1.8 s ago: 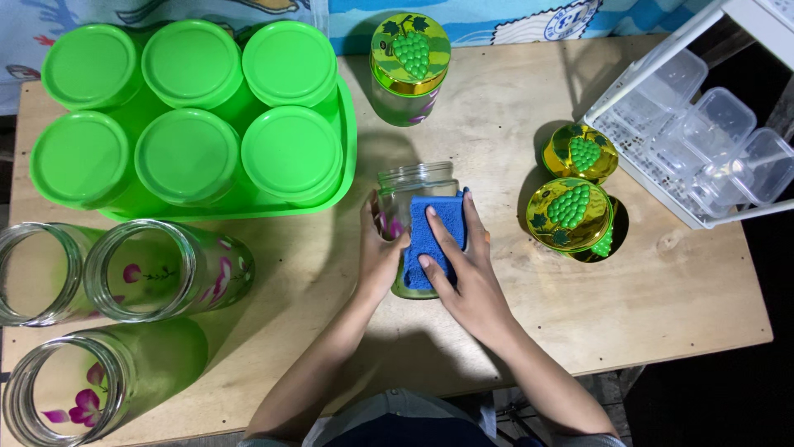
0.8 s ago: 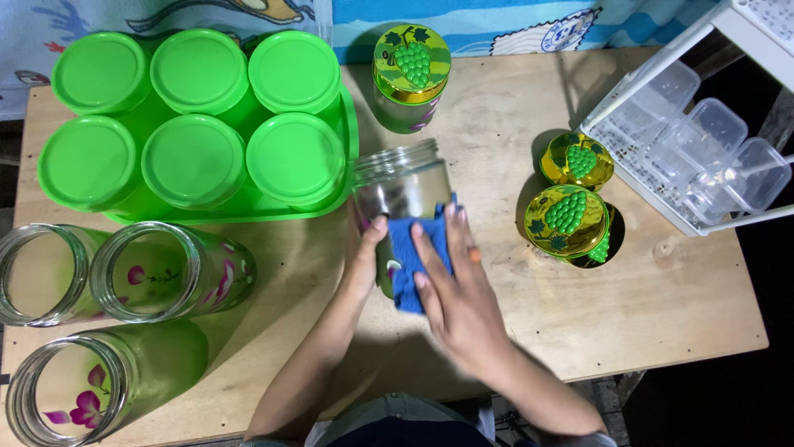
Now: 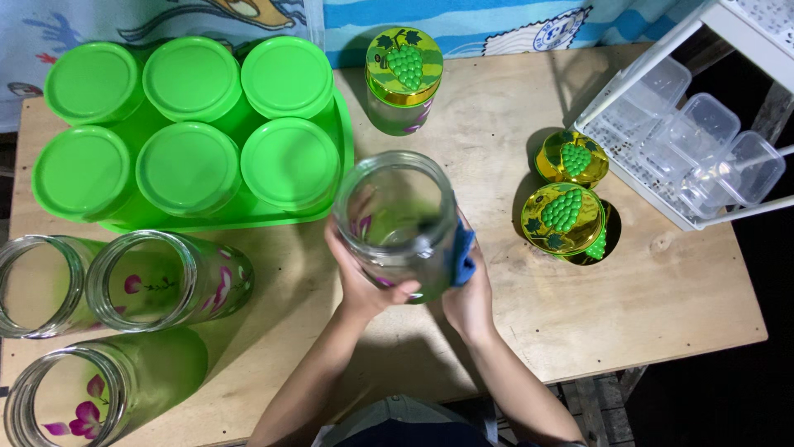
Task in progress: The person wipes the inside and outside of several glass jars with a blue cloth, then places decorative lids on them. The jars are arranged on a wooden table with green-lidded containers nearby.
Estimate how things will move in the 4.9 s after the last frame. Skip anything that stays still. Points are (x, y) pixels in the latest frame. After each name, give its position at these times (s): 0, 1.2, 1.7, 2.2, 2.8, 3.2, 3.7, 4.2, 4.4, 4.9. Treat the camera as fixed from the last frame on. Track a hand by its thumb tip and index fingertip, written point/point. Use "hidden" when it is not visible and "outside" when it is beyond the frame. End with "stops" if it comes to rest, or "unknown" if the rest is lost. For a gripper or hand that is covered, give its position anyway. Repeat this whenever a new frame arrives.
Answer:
glass jar with pink flower print: (399, 227) (404, 231) (402, 231) (404, 230) (421, 229) (427, 232) (413, 245) (426, 252) (417, 247) (413, 244)
blue cloth: (460, 252) (451, 222) (465, 228) (462, 226) (453, 230) (455, 227) (456, 212) (456, 208) (473, 225) (461, 215)
left hand: (418, 283)/(339, 200) (358, 236)/(397, 221) (353, 240)/(391, 222) (353, 239)/(389, 222) (359, 233)/(367, 202) (353, 238)/(365, 213) (345, 233)/(389, 219) (359, 234)/(400, 222) stops
right hand: (471, 243)/(451, 214) (467, 217)/(441, 206) (477, 251)/(459, 202) (479, 243)/(460, 198) (460, 230)/(446, 212) (471, 231)/(457, 211) (473, 243)/(457, 223) (469, 244)/(470, 225) (496, 238)/(464, 209) (480, 212)/(445, 202)

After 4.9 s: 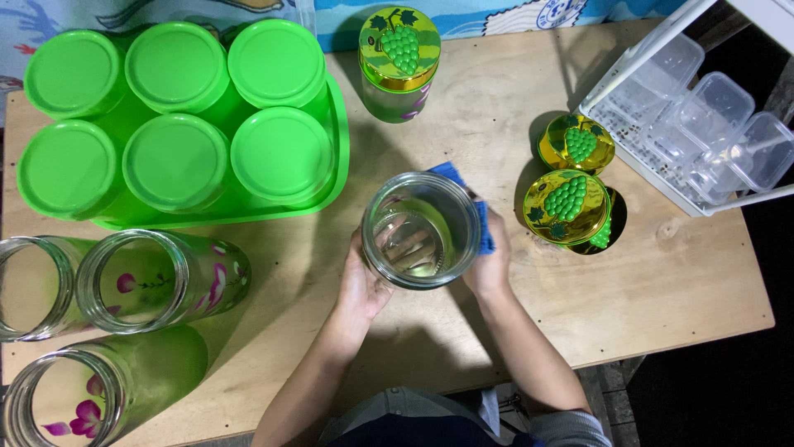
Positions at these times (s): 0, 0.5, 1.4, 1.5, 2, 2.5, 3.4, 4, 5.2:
glass jar with pink flower print: (417, 235) (427, 233) (416, 243) (409, 244) (414, 238) (416, 234) (413, 222) (422, 230) (422, 214)
blue cloth: (466, 205) (449, 207) (453, 197) (457, 214) (465, 217) (458, 199) (471, 198) (470, 191) (474, 184)
left hand: (357, 223)/(405, 216) (358, 222)/(405, 224) (352, 224)/(388, 216) (351, 223)/(385, 214) (358, 224)/(385, 219) (359, 220)/(382, 218) (342, 218)/(394, 211) (357, 214)/(410, 218) (360, 221)/(396, 212)
right hand: (486, 202)/(450, 192) (472, 210)/(454, 197) (475, 224)/(455, 210) (475, 224)/(447, 209) (471, 204)/(446, 199) (475, 207)/(427, 173) (491, 209)/(457, 173) (495, 196)/(453, 179) (470, 198)/(456, 159)

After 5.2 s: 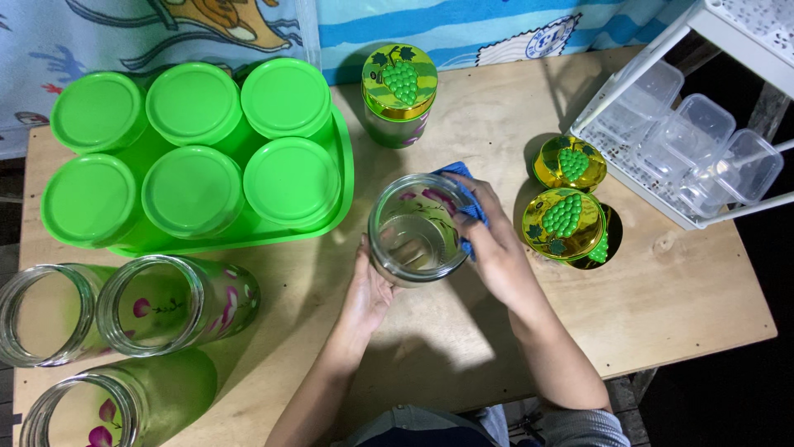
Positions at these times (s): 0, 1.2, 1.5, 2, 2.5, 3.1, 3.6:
blue cloth: (464, 201) (423, 234) (421, 230) (439, 230) (435, 231) stops
left hand: (360, 240)/(394, 231) (350, 237)/(379, 230) (348, 244)/(357, 219) (434, 294)/(368, 215) (431, 297)/(363, 219) (429, 308)/(369, 216) (435, 302)/(351, 218)
right hand: (460, 215)/(446, 180) (446, 216)/(425, 208) (446, 213)/(427, 209) (457, 212)/(436, 201) (447, 198)/(419, 198) (454, 207)/(427, 197) (463, 215)/(444, 201)

